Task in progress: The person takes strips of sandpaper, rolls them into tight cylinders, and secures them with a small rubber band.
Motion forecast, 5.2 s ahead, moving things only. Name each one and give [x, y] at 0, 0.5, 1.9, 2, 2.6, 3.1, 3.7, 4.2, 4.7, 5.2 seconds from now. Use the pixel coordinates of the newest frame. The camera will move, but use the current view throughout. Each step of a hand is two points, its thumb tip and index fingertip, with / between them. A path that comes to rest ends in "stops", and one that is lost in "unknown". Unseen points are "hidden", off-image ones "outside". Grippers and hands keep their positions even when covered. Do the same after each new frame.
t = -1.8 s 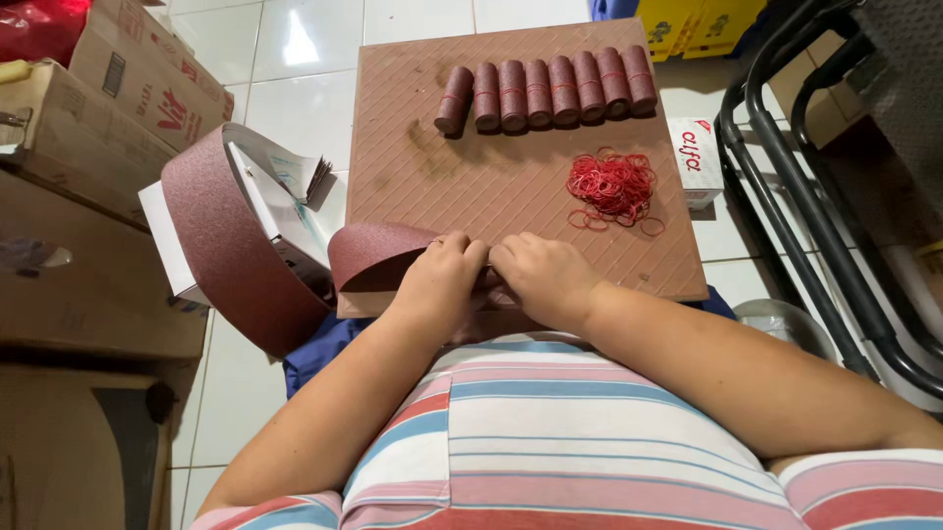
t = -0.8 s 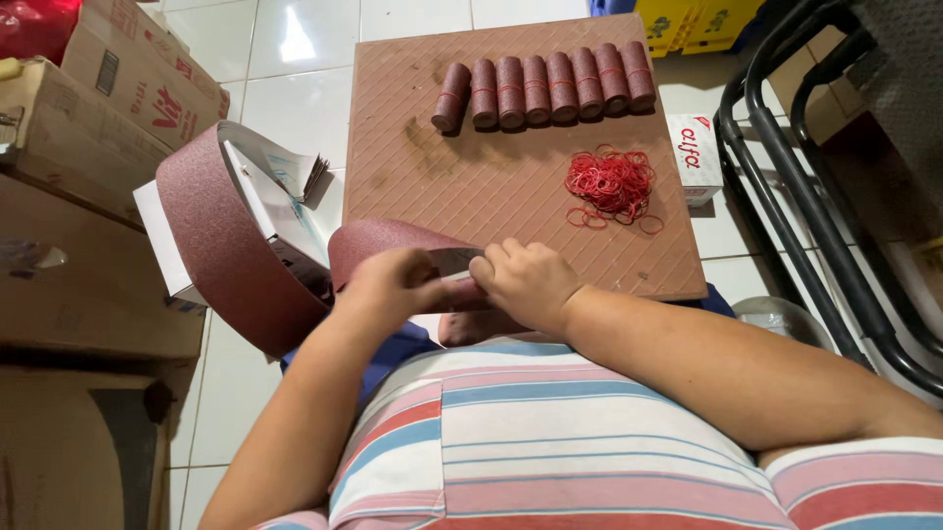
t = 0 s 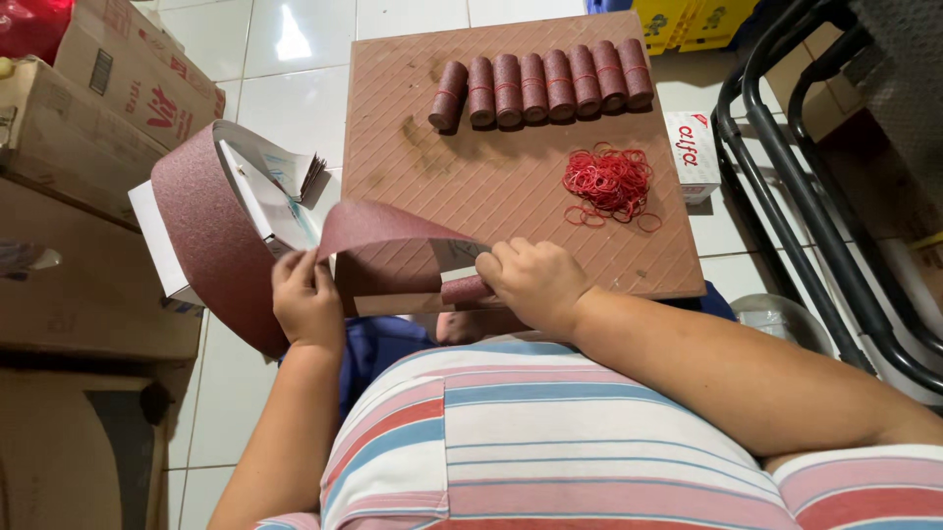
maroon sandpaper strip: [401, 236] [428, 135] [476, 156] [477, 157] [494, 172] [501, 174] [487, 169] [487, 174] [475, 174] [478, 172]
left hand: [320, 275]/[318, 257] [305, 144]/[290, 113] [496, 225]/[493, 201] [498, 227]/[492, 203] [489, 223]/[482, 198] [511, 241]/[502, 217] [501, 237]/[491, 212] [486, 269]/[487, 243] [495, 264]/[485, 254] [484, 247]/[486, 244]
right hand: [496, 285]/[497, 278] [522, 287]/[526, 256] [504, 243]/[514, 220] [501, 243]/[515, 219] [546, 170]/[516, 196] [555, 169]/[522, 222] [506, 259]/[519, 213] [513, 265]/[520, 241] [516, 251]/[508, 234] [510, 267]/[513, 248]

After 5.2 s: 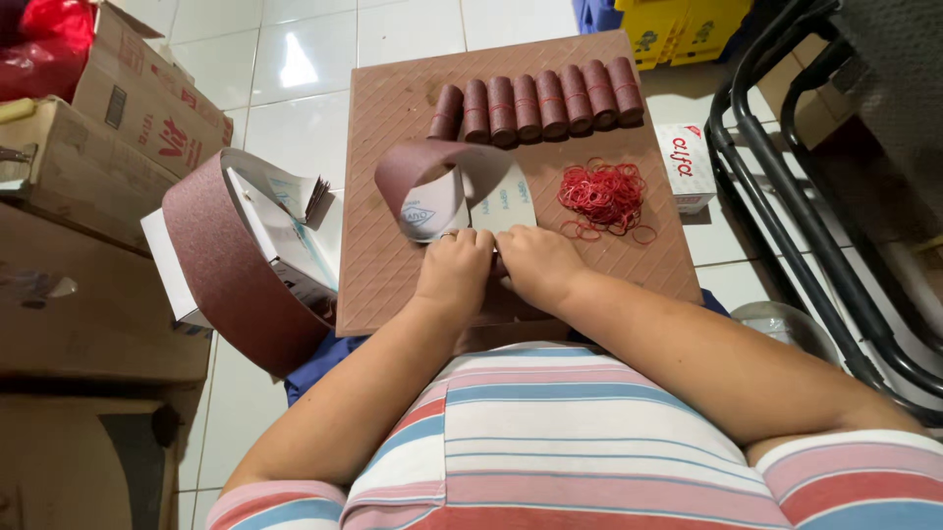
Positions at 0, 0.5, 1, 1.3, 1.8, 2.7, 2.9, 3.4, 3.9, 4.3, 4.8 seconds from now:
maroon sandpaper strip: [474, 191] [461, 192] [463, 196] [463, 200] [465, 201] [452, 216] [454, 215] [456, 209] [455, 209] [460, 208] [452, 221]
left hand: [482, 263]/[483, 261] [478, 259]/[477, 263] [480, 259]/[478, 262] [484, 279]/[479, 276] [486, 267]/[483, 266] [491, 300]/[486, 277] [490, 285]/[482, 276] [480, 268]/[482, 268] [489, 294]/[477, 268] [479, 269]/[483, 268] [489, 296]/[484, 278]
right hand: [509, 282]/[511, 263] [507, 261]/[502, 252] [504, 289]/[506, 269] [504, 274]/[501, 262] [506, 289]/[508, 272] [510, 288]/[505, 268] [512, 291]/[505, 267] [509, 289]/[504, 267] [514, 284]/[507, 264] [504, 296]/[508, 277] [507, 269]/[501, 265]

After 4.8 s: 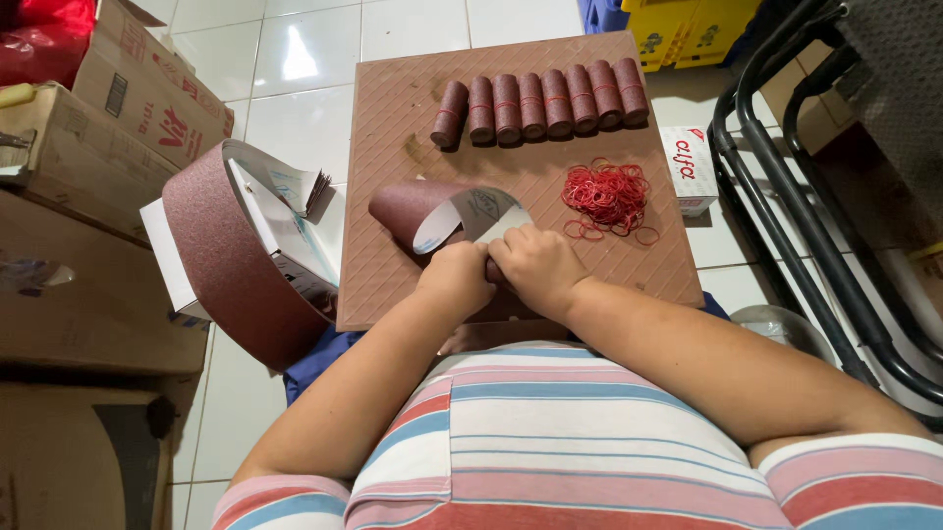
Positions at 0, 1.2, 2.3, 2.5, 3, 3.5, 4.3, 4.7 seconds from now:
maroon sandpaper strip: [457, 218] [459, 226] [463, 232] [462, 231] [463, 222] [462, 236] [481, 235] [483, 232]
left hand: [492, 293]/[487, 276] [496, 292]/[485, 279] [492, 298]/[487, 280] [489, 301]/[479, 277] [489, 267]/[489, 261] [488, 298]/[482, 286] [488, 288]/[482, 279] [486, 290]/[483, 273]
right hand: [511, 267]/[506, 262] [505, 265]/[503, 259] [506, 266]/[503, 263] [509, 274]/[505, 269] [499, 291]/[507, 273] [505, 279]/[499, 268] [499, 306]/[506, 281] [510, 300]/[513, 275]

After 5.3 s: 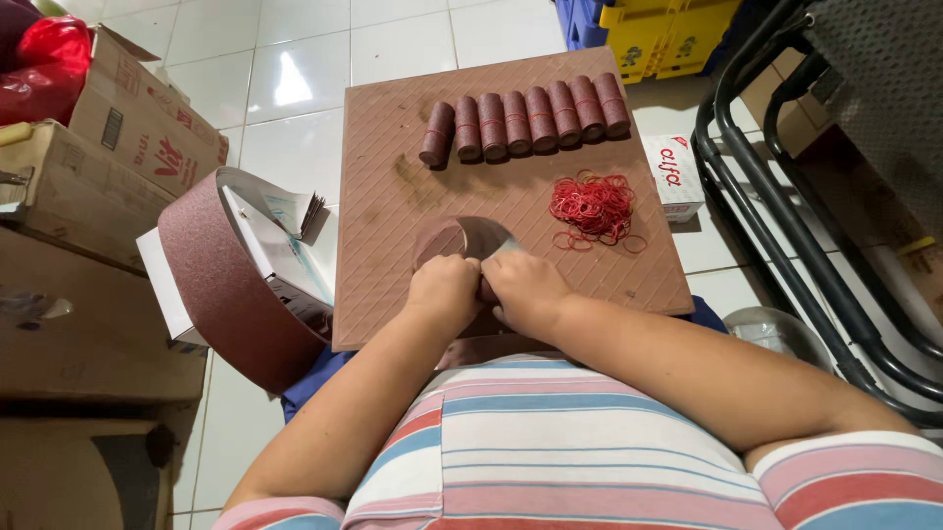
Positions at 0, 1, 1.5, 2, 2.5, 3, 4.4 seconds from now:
maroon sandpaper strip: [469, 247] [466, 248] [465, 258] [471, 265] [484, 260] [485, 244] [483, 256]
left hand: [470, 299]/[469, 290] [477, 305]/[471, 293] [474, 313]/[465, 296] [478, 318]/[468, 285] [475, 309]/[469, 293] [472, 304]/[468, 284] [472, 302]/[473, 290]

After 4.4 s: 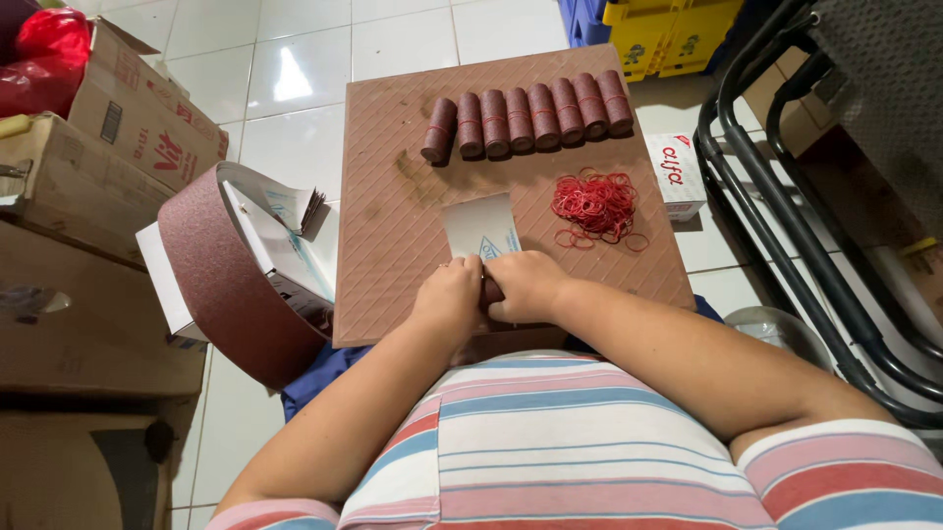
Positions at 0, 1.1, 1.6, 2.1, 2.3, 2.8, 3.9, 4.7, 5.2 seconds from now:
maroon sandpaper strip: [485, 253] [485, 264] [486, 274] [492, 274] [485, 281] [484, 284] [502, 277] [495, 250] [504, 247]
left hand: [473, 299]/[474, 287] [490, 328]/[470, 302] [472, 303]/[470, 291] [472, 285]/[474, 278] [482, 315]/[466, 286] [482, 317]/[465, 285] [514, 309]/[500, 271] [494, 269]/[469, 246] [516, 287]/[514, 252]
right hand: [492, 316]/[498, 293] [505, 318]/[492, 290] [504, 311]/[491, 278] [491, 318]/[488, 288] [499, 306]/[488, 275] [500, 309]/[487, 279] [511, 329]/[498, 301] [501, 289]/[501, 252] [505, 280]/[498, 228]

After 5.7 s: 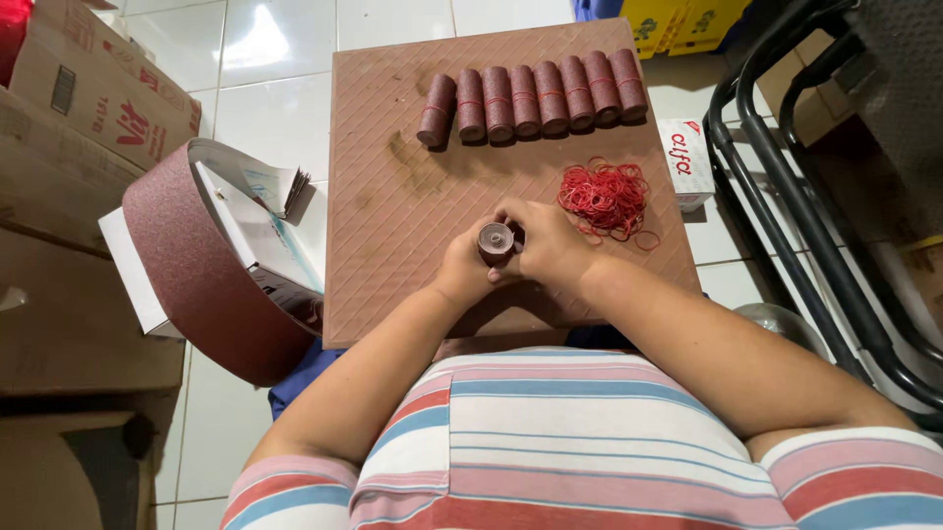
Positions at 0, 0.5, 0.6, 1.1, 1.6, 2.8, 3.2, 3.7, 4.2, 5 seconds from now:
maroon sandpaper strip: [497, 244] hidden hidden hidden [481, 239] [494, 257] [516, 265] [487, 248] [467, 245] [508, 265]
small red rubber band: [571, 232] [571, 232] [571, 232] [571, 232] [571, 233] [563, 233] [500, 268] [486, 273] [466, 260] hidden
left hand: [524, 273]/[517, 242] [529, 264]/[513, 250] [527, 264]/[511, 249] [525, 260]/[507, 246] [515, 262]/[495, 252] [512, 290]/[503, 273] [521, 304]/[504, 266] [520, 295]/[492, 253] [507, 279]/[488, 257] [534, 284]/[519, 270]
right hand: [490, 285]/[495, 233] [425, 280]/[442, 222] [431, 283]/[442, 224] [435, 278]/[460, 238] [573, 250]/[571, 245] [571, 238]/[560, 224] [504, 319]/[508, 248] [512, 300]/[512, 261] [534, 320]/[553, 324] [548, 228]/[577, 218]

